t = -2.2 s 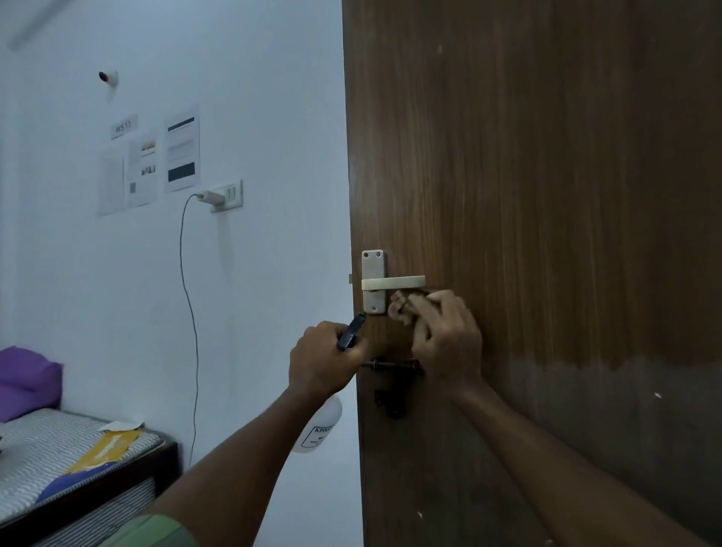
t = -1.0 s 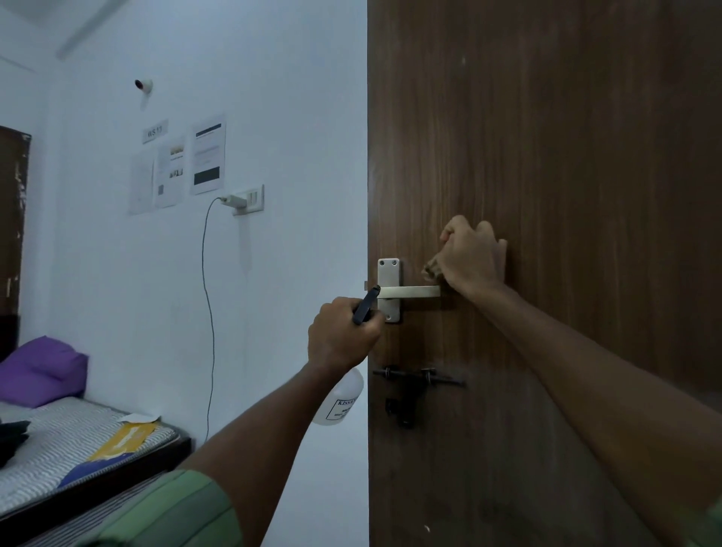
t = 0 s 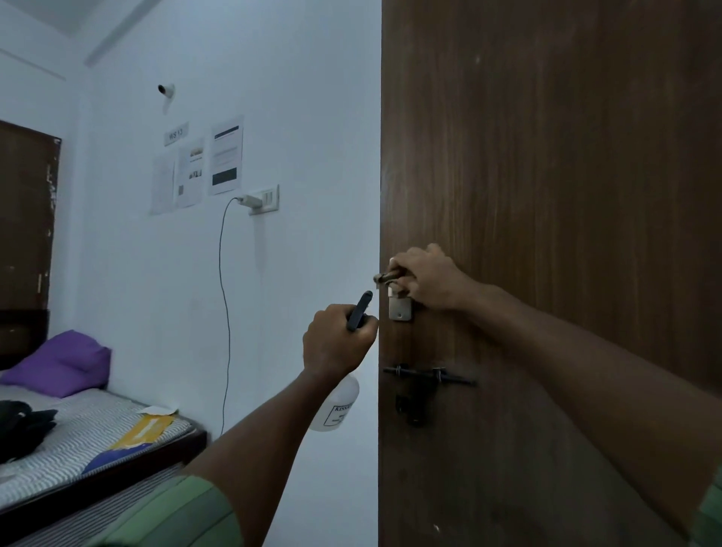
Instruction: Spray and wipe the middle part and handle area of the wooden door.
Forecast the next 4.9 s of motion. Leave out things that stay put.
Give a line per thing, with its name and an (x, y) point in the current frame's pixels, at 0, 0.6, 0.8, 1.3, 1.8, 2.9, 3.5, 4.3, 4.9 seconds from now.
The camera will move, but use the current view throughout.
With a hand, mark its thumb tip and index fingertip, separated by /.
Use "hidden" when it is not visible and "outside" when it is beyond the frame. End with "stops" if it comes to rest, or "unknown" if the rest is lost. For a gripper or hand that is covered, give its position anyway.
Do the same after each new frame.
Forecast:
white spray bottle with black nozzle: (337, 394) (336, 378) (339, 398) (329, 465) (355, 490) (383, 477) (374, 441) (364, 451) (341, 458)
brown checkered cloth: (390, 279) (408, 312) (399, 314) (400, 349) (436, 351) (450, 411) (440, 393) (421, 360) (395, 360)
black sliding bolt with hasp: (422, 385) (422, 385) (422, 385) (422, 385) (422, 385) (422, 385) (422, 385) (419, 352) (416, 351)
left hand: (364, 321)/(352, 339) (368, 308)/(360, 325) (376, 327)/(367, 348) (387, 394)/(370, 411) (403, 411)/(388, 430) (410, 396)/(410, 415) (385, 362)/(387, 376) (408, 373)/(394, 397) (380, 379)/(372, 404)
right hand: (400, 279)/(390, 276) (410, 334)/(395, 319) (412, 342)/(391, 327) (407, 354)/(391, 340) (455, 368)/(444, 347) (454, 430)/(446, 423) (440, 409)/(434, 406) (435, 389)/(417, 371) (400, 384)/(388, 377)

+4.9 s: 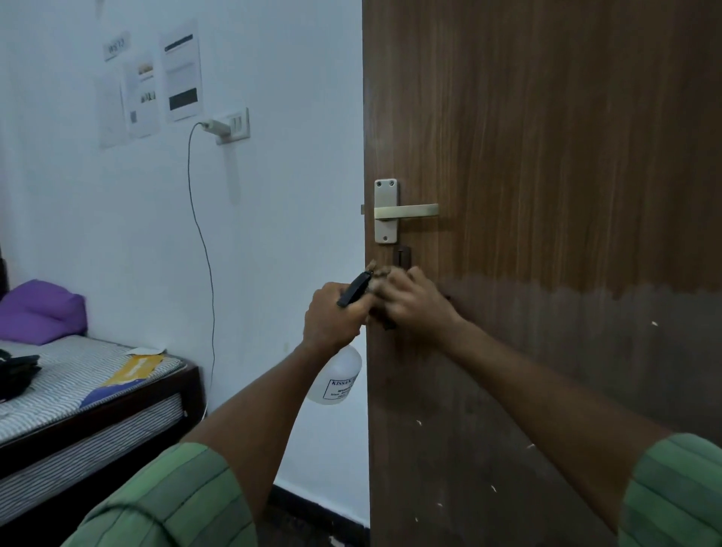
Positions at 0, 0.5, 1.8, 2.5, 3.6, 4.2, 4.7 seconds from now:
white spray bottle with black nozzle: (336, 367) (319, 377) (369, 361) (405, 358) (482, 360) (521, 370) (563, 388)
brown checkered cloth: (382, 282) (385, 352) (467, 248) (475, 337) (535, 316) (572, 303) (586, 360)
black sliding bolt with hasp: (404, 270) (403, 302) stops
left hand: (371, 295)/(363, 319) (351, 314)/(351, 331) (410, 288)/(402, 313) (454, 284)/(446, 308) (519, 289)/(514, 311) (568, 292)/(546, 316) (610, 311)/(589, 335)
right hand: (388, 303)/(376, 298) (407, 351)/(390, 340) (479, 269)/(466, 244) (515, 361)/(478, 347) (542, 337)/(540, 307) (592, 321)/(570, 288) (623, 375)/(581, 366)

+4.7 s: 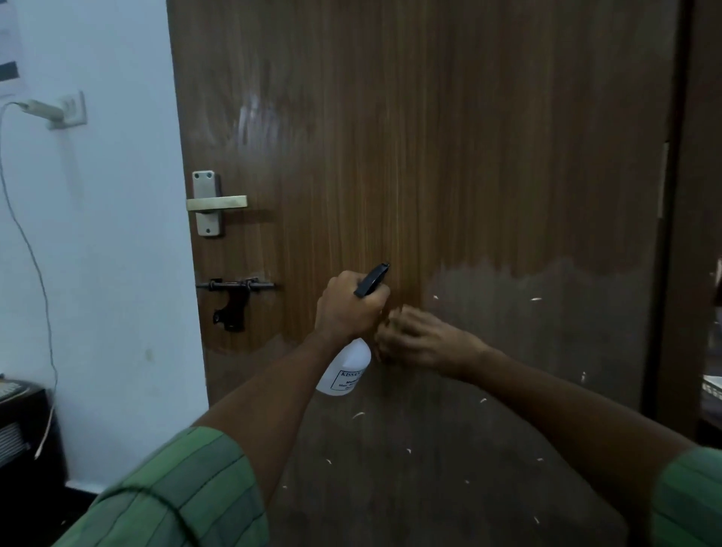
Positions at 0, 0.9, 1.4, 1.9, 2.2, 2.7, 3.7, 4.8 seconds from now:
white spray bottle with black nozzle: (345, 359) (400, 369) (420, 371) (435, 399) (458, 359) (498, 362) (568, 367) (564, 479)
brown checkered cloth: (390, 334) (443, 337) (482, 285) (521, 276) (498, 339) (581, 267) (619, 275) (609, 374)
left hand: (381, 288)/(370, 310) (441, 298)/(429, 321) (462, 304)/(455, 324) (478, 329)/(471, 350) (512, 297)/(499, 312) (553, 297)/(543, 315) (627, 303)/(616, 320) (605, 409)/(597, 429)
right hand: (419, 343)/(383, 339) (478, 345)/(439, 338) (498, 293)/(478, 276) (541, 288)/(523, 262) (521, 342)/(496, 335) (598, 282)/(581, 257) (619, 301)/(629, 269) (602, 403)/(606, 374)

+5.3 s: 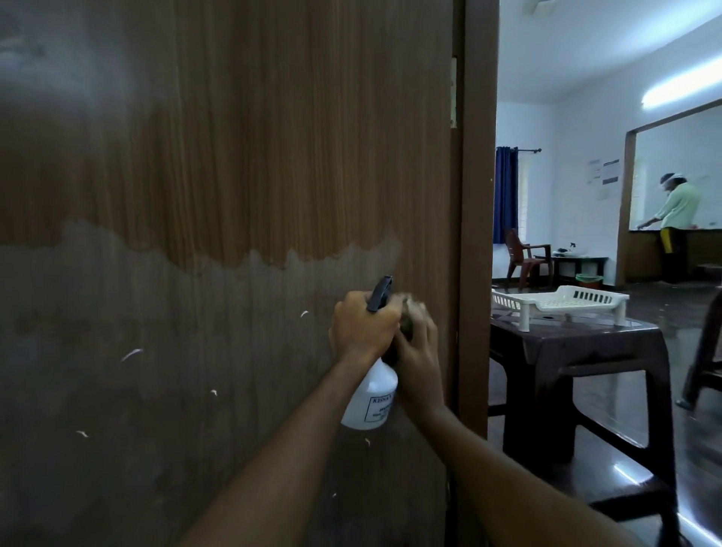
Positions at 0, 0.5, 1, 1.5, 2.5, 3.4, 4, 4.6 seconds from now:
white spray bottle with black nozzle: (372, 383) (341, 373) (300, 385) (217, 391) (129, 405) (22, 424) outside outside
brown checkered cloth: (405, 316) (388, 305) (355, 299) (303, 288) (229, 256) (112, 243) (66, 287) (15, 274)
left hand: (393, 297)/(389, 324) (368, 289)/(370, 314) (333, 297)/(333, 321) (271, 293)/(267, 318) (182, 301)/(182, 328) (87, 305)/(90, 333) outside outside
right hand: (381, 344)/(386, 308) (372, 328)/(372, 302) (347, 322)/(338, 299) (311, 305)/(293, 288) (237, 277)/(226, 249) (129, 258)/(107, 229) (71, 326)/(53, 301) (47, 287)/(2, 264)

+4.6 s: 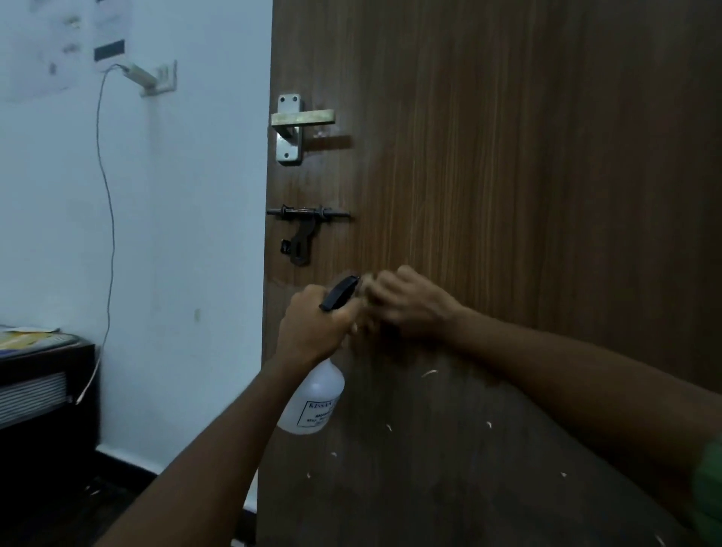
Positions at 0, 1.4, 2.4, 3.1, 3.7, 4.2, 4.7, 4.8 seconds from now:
white spray bottle with black nozzle: (312, 385) (236, 398) (203, 465) (206, 468) (216, 462) (220, 469) (268, 460) (275, 460)
brown checkered cloth: (370, 300) (286, 330) (266, 301) (274, 320) (279, 383) (303, 409) (341, 388) (346, 344)
left hand: (355, 300)/(348, 323) (259, 310)/(256, 339) (252, 383)/(243, 408) (249, 378)/(247, 405) (255, 375)/(252, 402) (259, 389)/(260, 410) (308, 383)/(307, 403) (317, 383)/(314, 401)
right hand: (386, 312)/(364, 292) (288, 347)/(277, 333) (282, 311)/(267, 295) (294, 331)/(274, 310) (278, 395)/(276, 384) (321, 426)/(299, 407) (351, 405)/(339, 388) (359, 358)/(346, 340)

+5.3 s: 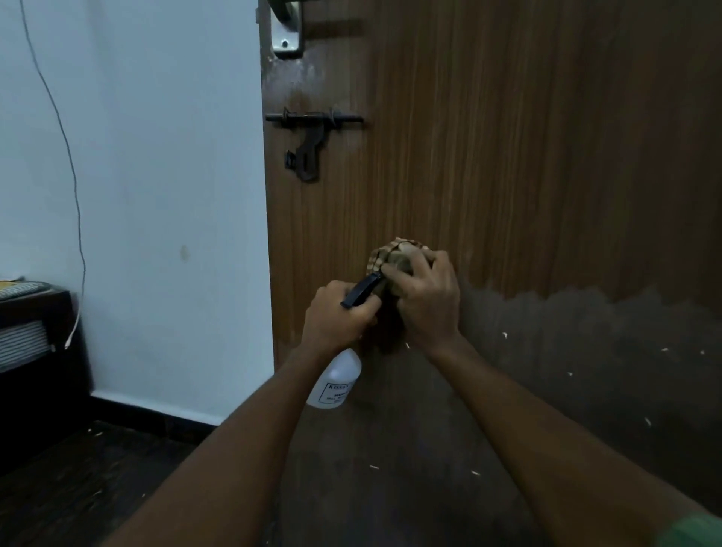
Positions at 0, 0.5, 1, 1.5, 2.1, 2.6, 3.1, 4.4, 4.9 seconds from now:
white spray bottle with black nozzle: (336, 370) (364, 369) (390, 373) (426, 364) (451, 371) (480, 357) (515, 360) (570, 384) (627, 401)
brown checkered cloth: (395, 262) (435, 287) (456, 335) (476, 351) (520, 319) (522, 325) (570, 311) (631, 364) (683, 351)
left hand: (376, 296)/(369, 315) (407, 299)/(403, 320) (439, 303)/(433, 325) (474, 295)/(468, 314) (499, 303)/(493, 321) (538, 282)/(529, 302) (565, 285)/(562, 306) (630, 316)/(620, 336) (683, 330)/(677, 354)
right hand: (411, 268)/(393, 261) (449, 296)/(435, 286) (468, 351)/(454, 337) (489, 364)/(471, 352) (516, 340)/(523, 314) (526, 342)/(511, 313) (563, 326)/(557, 303) (636, 387)/(638, 357) (680, 365)/(673, 343)

